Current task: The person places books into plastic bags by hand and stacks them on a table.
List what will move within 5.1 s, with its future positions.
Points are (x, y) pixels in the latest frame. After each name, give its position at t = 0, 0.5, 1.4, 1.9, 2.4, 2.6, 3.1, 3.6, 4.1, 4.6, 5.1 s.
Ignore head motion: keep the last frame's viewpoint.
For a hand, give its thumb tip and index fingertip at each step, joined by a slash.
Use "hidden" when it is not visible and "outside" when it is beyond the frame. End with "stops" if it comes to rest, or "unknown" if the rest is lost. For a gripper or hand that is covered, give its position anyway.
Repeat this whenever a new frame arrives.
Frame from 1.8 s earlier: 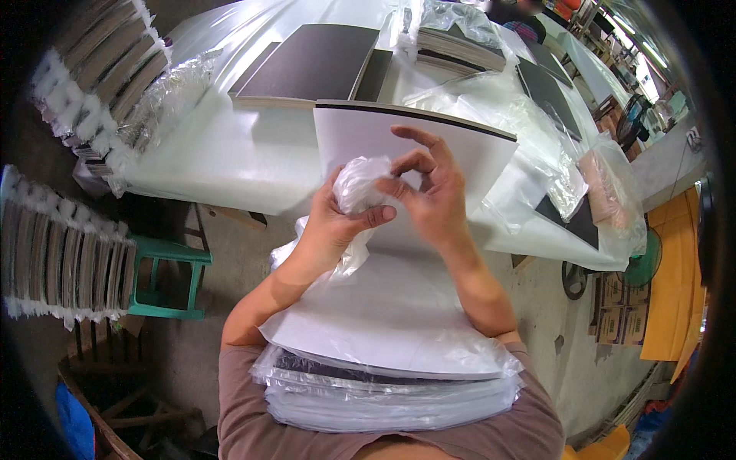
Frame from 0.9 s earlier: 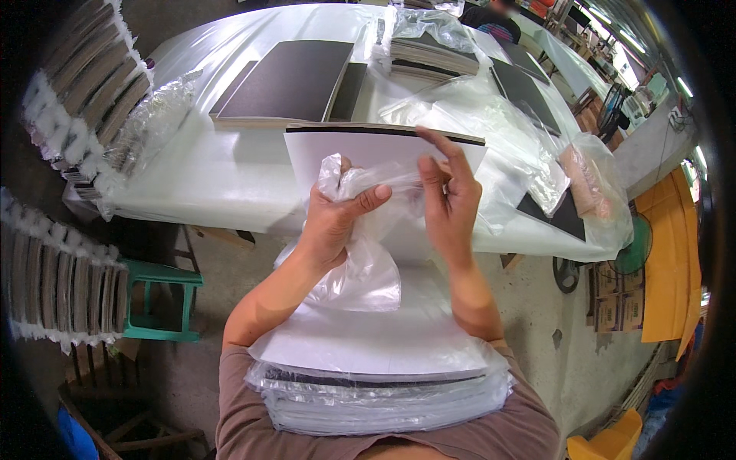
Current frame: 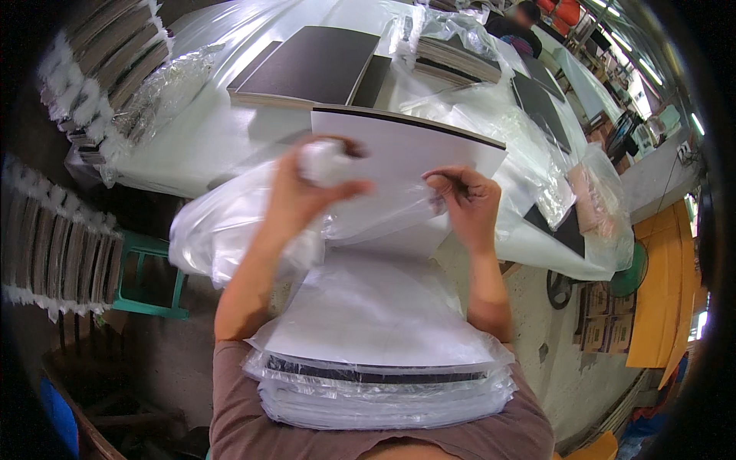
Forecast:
bunch of clear plastic bags: (241, 221) (337, 225) (269, 242) (286, 233) (286, 253) (299, 265) (283, 267) (286, 226) (294, 230) (294, 253) (281, 257)
clear plastic bag: (379, 216) (404, 221) (366, 226) (342, 242) (356, 235) (382, 226) (374, 234) (401, 182) (409, 179) (374, 324) (375, 327)
thin black-and-white book: (397, 182) (397, 182) (397, 182) (397, 182) (397, 182) (397, 182) (397, 182) (400, 185) (391, 208) (375, 321) (376, 321)
left hand: (369, 185)/(355, 147) (417, 187)/(411, 185) (242, 203)/(281, 175) (286, 203)/(305, 175) (243, 199)/(273, 173) (294, 239)/(323, 180) (260, 210)/(282, 192) (293, 159)/(298, 123) (303, 162)/(305, 153) (303, 259)/(301, 251) (296, 240)/(295, 235)
right hand: (431, 179)/(430, 176) (443, 168)/(436, 180) (484, 199)/(453, 190) (431, 294)/(411, 261) (431, 273)/(422, 235) (458, 234)/(446, 233) (465, 267)/(458, 240) (501, 193)/(512, 167) (511, 205)/(514, 186) (436, 267)/(433, 262) (434, 265)/(433, 256)

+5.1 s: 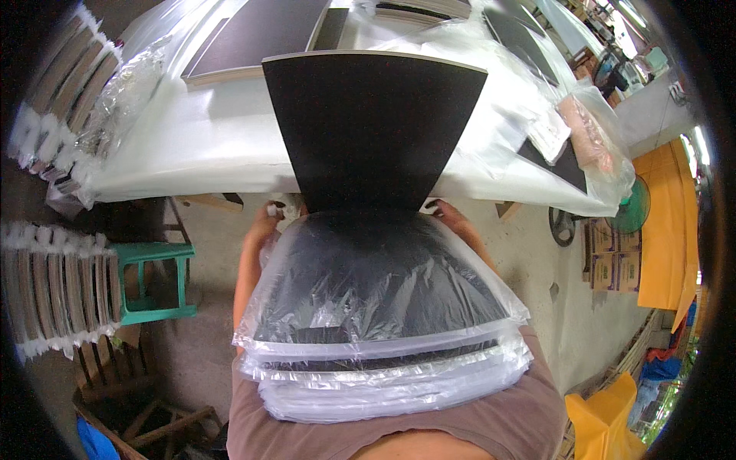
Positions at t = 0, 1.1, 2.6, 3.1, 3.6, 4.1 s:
bunch of clear plastic bags: (271, 230) (276, 212) (238, 239) (248, 235) (271, 227) (268, 219)
clear plastic bag: hidden (265, 159) (316, 181) (325, 211) (394, 156) (369, 175)
left hand: (284, 210)/(282, 205) (234, 141)/(252, 134) (194, 190)/(229, 164) (230, 235)/(245, 161) (254, 173)/(259, 164) (271, 172)/(271, 128)
right hand: (430, 216)/(428, 206) (391, 110)/(395, 100) (449, 172)/(417, 158) (426, 273)/(395, 252) (499, 211)/(467, 136) (456, 199)/(452, 146)

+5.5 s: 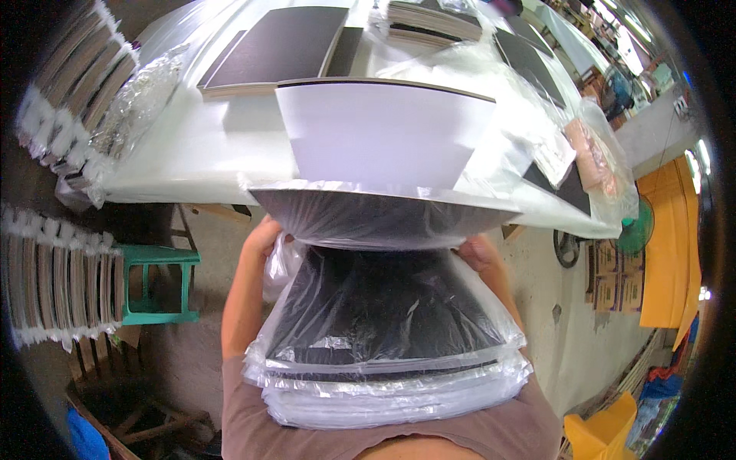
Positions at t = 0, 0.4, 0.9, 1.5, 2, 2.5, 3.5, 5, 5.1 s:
bunch of clear plastic bags: (282, 260) (282, 228) (294, 224) (272, 252) (323, 198) (333, 202) (261, 181) (307, 240) (288, 225)
clear plastic bag: (382, 216) (389, 293) (383, 275) (388, 295) stops
clear plastic bag: hidden hidden hidden hidden hidden (364, 138) (381, 163) (496, 201) (485, 206)
thin black-and-white book: (382, 219) (388, 291) (383, 273) (388, 292) stops
left hand: (297, 219)/(299, 208) (295, 229)/(299, 226) (305, 227)/(308, 226) (284, 217)/(286, 211) (324, 136)/(342, 107) (369, 172)/(367, 153) (301, 147)/(272, 107) (384, 201)/(381, 168) (393, 199)/(389, 169)
right hand: (461, 223)/(449, 212) (455, 235)/(437, 230) (432, 242)/(431, 226) (444, 248)/(443, 238) (343, 159)/(350, 143) (383, 131)/(387, 109) (416, 146)/(420, 144) (547, 119)/(532, 136) (547, 132)/(532, 150)

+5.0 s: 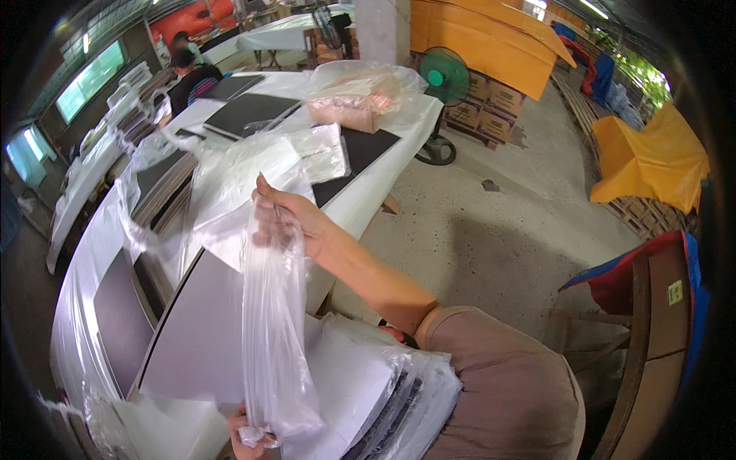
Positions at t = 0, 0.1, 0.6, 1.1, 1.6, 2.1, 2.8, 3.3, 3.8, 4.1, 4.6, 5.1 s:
bunch of clear plastic bags: (255, 436) (238, 439) (242, 447) (246, 453) (249, 459) (207, 422) (243, 439) (290, 441) (286, 444) outside (229, 396) (240, 395)
clear plastic bag: (276, 322) (306, 327) (344, 350) (343, 345) (195, 409) (124, 438) (166, 451) (262, 389) (317, 434) stops
thin black-and-white book: (213, 339) (213, 339) (213, 339) (213, 339) (213, 339) (203, 365) outside (278, 377) (314, 432) stops
left hand: (256, 373)/(238, 348) (261, 362)/(243, 340) (273, 345)/(255, 327) (275, 344)/(258, 327) (238, 416)/(218, 405) (179, 403)/(142, 379) (170, 407)/(168, 394) (274, 406)/(261, 395) (256, 439)/(241, 434) (163, 451)/(155, 438) (202, 383)/(196, 366) (220, 374)/(207, 358)
right hand: (254, 190)/(260, 219) (268, 193)/(275, 222) (259, 317)/(243, 315) (235, 249)/(197, 261) (292, 325)/(258, 301) (264, 256)/(217, 229) (283, 293)/(274, 273) (337, 304)/(329, 303) (351, 303)/(345, 294) (300, 335)/(277, 326) (225, 393)/(203, 362) (191, 366)/(180, 341)

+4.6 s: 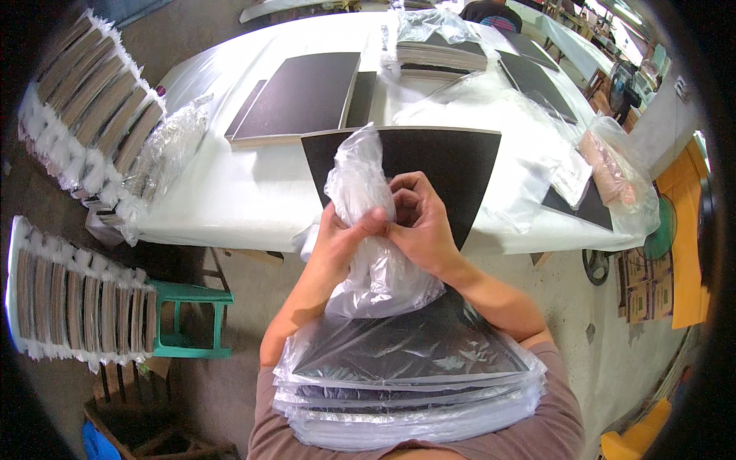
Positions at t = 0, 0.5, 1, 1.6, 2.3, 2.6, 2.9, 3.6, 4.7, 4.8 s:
bunch of clear plastic bags: (370, 236) (381, 245) (380, 249) (278, 239) (379, 253) (376, 284) (328, 282) (340, 257) (324, 239) (330, 244)
clear plastic bag: hidden (383, 175) (397, 199) (403, 217) (430, 224) (463, 245) (416, 242) (393, 293) (411, 177) (410, 191)
thin black-and-white book: (414, 184) (414, 184) (414, 184) (414, 184) (414, 184) (414, 184) (414, 184) (414, 184) (407, 196) (407, 202)
left hand: (373, 202)/(370, 185) (394, 214)/(387, 191) (358, 190)/(361, 189) (327, 188)/(301, 171) (419, 194)/(416, 193) (396, 293)/(412, 255) (291, 262)/(307, 229) (327, 292)/(339, 267) (308, 185)/(306, 137) (313, 198)/(304, 150)
right hand: (369, 230)/(384, 189) (385, 181)/(398, 156) (412, 168)/(422, 140) (448, 171)/(449, 165) (457, 166)/(443, 184) (511, 144)/(502, 170) (519, 176)/(491, 187) (476, 263)/(450, 231) (494, 174)/(499, 124) (486, 179)/(500, 133)

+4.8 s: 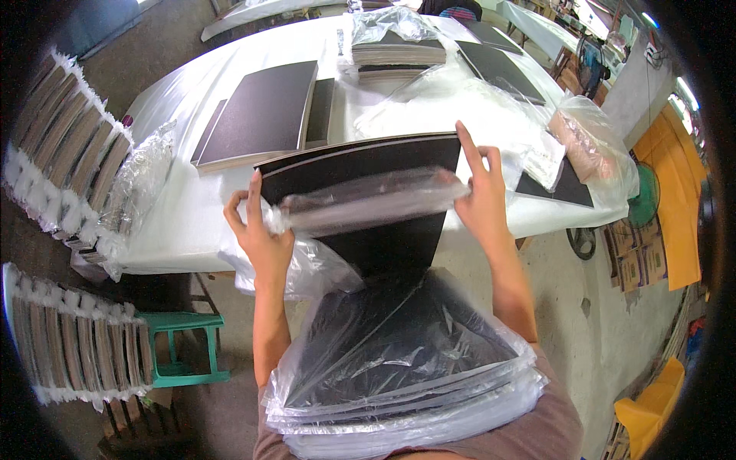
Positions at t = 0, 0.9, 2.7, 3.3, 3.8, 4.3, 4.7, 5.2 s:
bunch of clear plastic bags: (299, 262) (291, 290) (305, 278) (268, 295) (318, 275) (326, 260) (329, 269) (234, 283)
clear plastic bag: (368, 201) (381, 219) (396, 349) (386, 343) stops
clear plastic bag: hidden hidden hidden hidden hidden (347, 212) (358, 229) (339, 242)
thin black-and-white book: (366, 213) (376, 239) (396, 346) (385, 340) stops
left hand: (277, 217)/(260, 173) (279, 234)/(275, 222) (317, 276)/(313, 275) (212, 260)/(236, 232) (259, 226)/(297, 198) (328, 217)/(322, 215) (340, 227)/(337, 218) (165, 246)/(168, 247)
right hand: (450, 176)/(459, 127) (484, 200)/(485, 178) (436, 267)/(432, 257) (446, 281)/(442, 264) (320, 228)/(323, 216) (363, 202)/(378, 183) (365, 194)/(356, 190) (415, 175)/(421, 157)

